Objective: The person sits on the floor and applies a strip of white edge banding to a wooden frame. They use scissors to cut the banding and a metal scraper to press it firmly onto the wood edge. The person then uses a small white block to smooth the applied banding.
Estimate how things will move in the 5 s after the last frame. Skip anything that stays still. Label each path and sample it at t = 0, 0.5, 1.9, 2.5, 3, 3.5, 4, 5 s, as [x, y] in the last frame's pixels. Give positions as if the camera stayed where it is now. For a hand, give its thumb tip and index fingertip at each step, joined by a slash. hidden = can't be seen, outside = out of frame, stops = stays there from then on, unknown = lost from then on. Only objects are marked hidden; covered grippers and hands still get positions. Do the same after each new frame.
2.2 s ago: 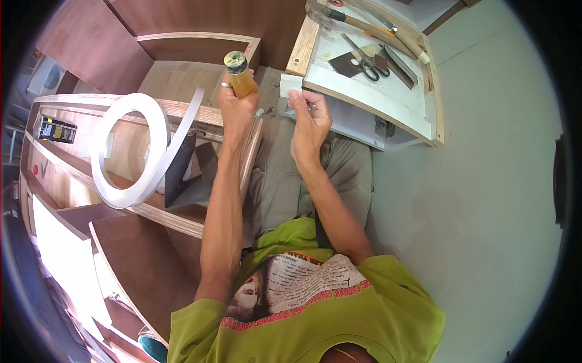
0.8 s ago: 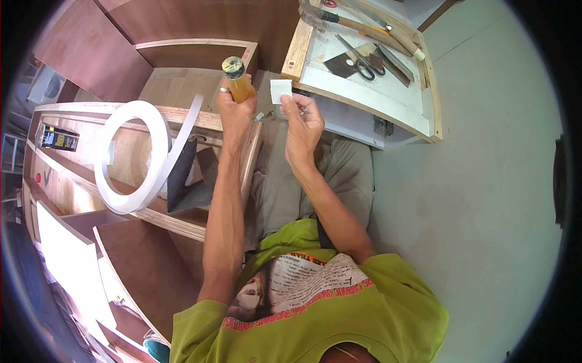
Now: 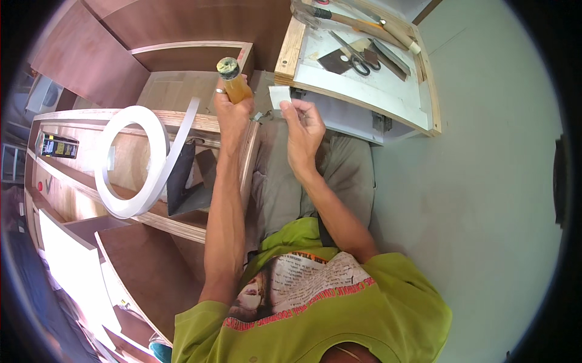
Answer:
glass bottle of orange liquid: [234, 83] [231, 86] outside [335, 12] [334, 10] [337, 18] stops
small white-faced laminate square: [280, 96] [277, 88] [415, 60] [395, 57] [397, 18] hidden hidden hidden
left hand: [251, 99]/[244, 80] [248, 99]/[241, 79] [329, 13]/outside [341, 29]/[337, 6] [341, 27]/outside [204, 116]/[197, 109] [237, 134]/[235, 125] [238, 132]/[236, 125]
right hand: [286, 105]/[287, 105] [284, 97]/[285, 97] [426, 77]/[427, 73] [407, 72]/[407, 70] [409, 23]/[410, 23] [329, 8]/[328, 1] [326, 5]/outside [326, 3]/outside

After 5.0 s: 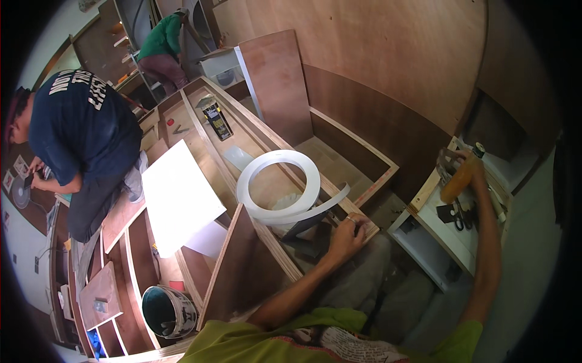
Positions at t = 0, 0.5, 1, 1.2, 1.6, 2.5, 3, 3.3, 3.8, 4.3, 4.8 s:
white and grey laminate strip: hidden hidden hidden hidden hidden hidden hidden [327, 234] [354, 230] [378, 225] [386, 232]
left hand: [364, 226]/[365, 221] [366, 225]/[368, 222] [358, 226]/[360, 221] [362, 225]/[365, 221] [338, 203]/[341, 198] [330, 233]/[333, 229] [320, 239]/[327, 221] [316, 240]/[319, 221] [337, 240]/[341, 218] [359, 234]/[360, 213] [362, 235]/[363, 221]
right hand: [461, 161]/[457, 153] [517, 135]/[517, 125] [545, 180]/[549, 172] [530, 226]/[537, 215] [520, 257]/[527, 245] [482, 262]/[488, 250] [486, 267]/[490, 257] [469, 259]/[473, 250] [411, 241]/[412, 232] [389, 239]/[392, 225] [389, 239]/[388, 232]

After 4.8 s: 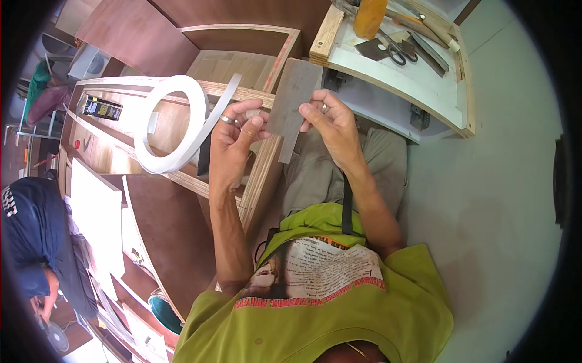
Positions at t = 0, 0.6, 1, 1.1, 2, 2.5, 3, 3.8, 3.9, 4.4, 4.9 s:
white and grey laminate strip: [296, 102] [285, 103] [301, 101] [297, 100] [271, 107] [273, 106] [271, 107] [273, 107] [274, 107] [272, 108] [243, 109]
small brown laminate square: [407, 48] [407, 48] [407, 48] [407, 48] [407, 48] [411, 48] [339, 28] [332, 29] stops
black-handled scissors: [394, 48] [394, 48] [394, 48] [394, 48] [394, 48] [394, 48] [394, 48] [394, 48] [397, 50] [438, 67] [313, 135]
left hand: [265, 121]/[259, 104] [267, 117]/[261, 103] [248, 113]/[250, 98] [264, 120]/[275, 103] [264, 115]/[263, 107] [264, 114]/[265, 108] [263, 114]/[264, 108] [266, 116]/[265, 109] [266, 115]/[264, 107] [265, 114]/[265, 110] [233, 117]/[232, 115]
right hand: [304, 108]/[301, 100] [299, 117]/[297, 107] [326, 95]/[321, 99] [322, 98]/[316, 99] [415, 62]/[415, 38] [410, 66]/[409, 46] [349, 48]/[343, 23] [416, 54]/[421, 51] [406, 59]/[413, 54] [444, 82]/[444, 78] [314, 153]/[316, 141]

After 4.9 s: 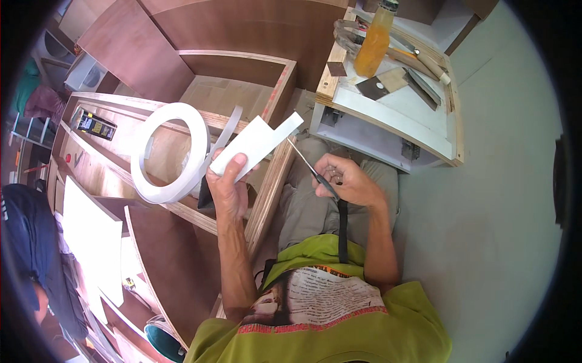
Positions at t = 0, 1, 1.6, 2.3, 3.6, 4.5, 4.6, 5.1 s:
white and grey laminate strip: [249, 146] [280, 149] [256, 153] [262, 157] [231, 170] [264, 169] [270, 169] [269, 171]
black-handled scissors: [315, 172] [331, 142] [297, 170] [300, 168] [273, 178] [418, 102] [425, 102] [418, 100]
left hand: [241, 155]/[238, 151] [277, 171]/[269, 148] [250, 159]/[243, 152] [258, 163]/[251, 155] [227, 175]/[218, 167] [269, 183]/[269, 172] [272, 187]/[275, 177] [272, 184]/[274, 178]
right hand: [316, 190]/[316, 177] [310, 152]/[327, 140] [287, 189]/[299, 171] [290, 183]/[297, 174] [263, 194]/[277, 193] [415, 110]/[427, 109] [422, 112]/[431, 112] [320, 149]/[316, 136]

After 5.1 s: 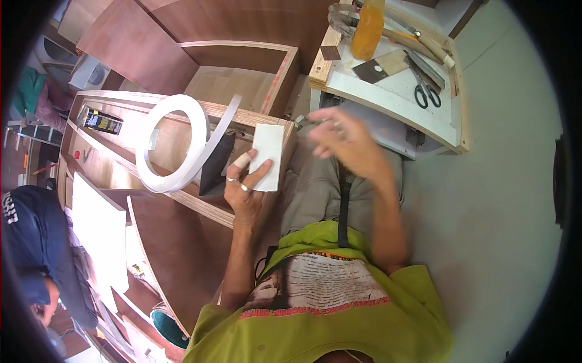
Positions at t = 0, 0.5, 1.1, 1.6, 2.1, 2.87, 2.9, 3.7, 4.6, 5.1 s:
white and grey laminate strip: [266, 157] [265, 133] [263, 142] [267, 144] [266, 147] [264, 150] [263, 150] [270, 146] [272, 143] [271, 141]
left hand: [271, 170]/[270, 163] [261, 183]/[247, 161] [278, 193]/[263, 175] [280, 199]/[266, 179] [286, 206]/[269, 186] [262, 165]/[239, 161] [258, 158]/[236, 158] [267, 148]/[264, 159] [275, 139]/[268, 159] [272, 136]/[265, 154]
right hand: [315, 134]/[312, 121] [278, 120]/[279, 115] [274, 123]/[277, 119] [277, 126]/[280, 121] [277, 131]/[281, 124] [276, 132]/[281, 133] [275, 132]/[280, 134] [282, 132]/[284, 130] [285, 130]/[285, 127] [288, 132]/[286, 129]

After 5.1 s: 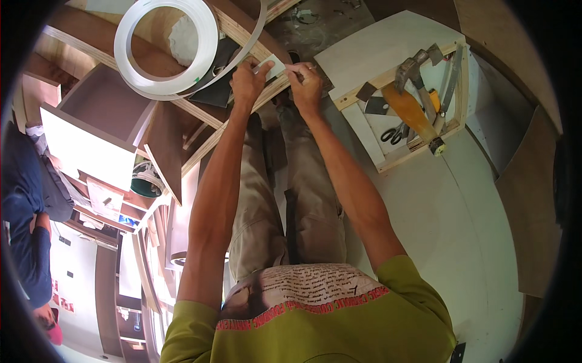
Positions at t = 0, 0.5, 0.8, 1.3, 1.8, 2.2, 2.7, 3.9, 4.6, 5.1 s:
white and grey laminate strip: [270, 67] [270, 67] [270, 67] [271, 67] [264, 70] [273, 68] [273, 67] [286, 65] stops
metal file with wooden handle: [445, 109] [445, 109] [445, 109] [445, 109] [445, 109] [451, 101] [427, 114] [278, 68] [278, 61] [282, 62]
left hand: [273, 64]/[259, 69] [271, 64]/[257, 69] [272, 64]/[258, 70] [272, 63]/[258, 69] [266, 64]/[251, 69] [273, 63]/[256, 67] [277, 64]/[260, 67] [286, 64]/[273, 65] stops
right hand: [290, 72]/[290, 67] [290, 71]/[289, 67] [290, 71]/[289, 66] [291, 92]/[293, 81] [430, 155]/[431, 153] [444, 102]/[446, 107] [408, 140]/[422, 113] [302, 94]/[294, 63] [300, 87]/[290, 57] [303, 89]/[298, 58]

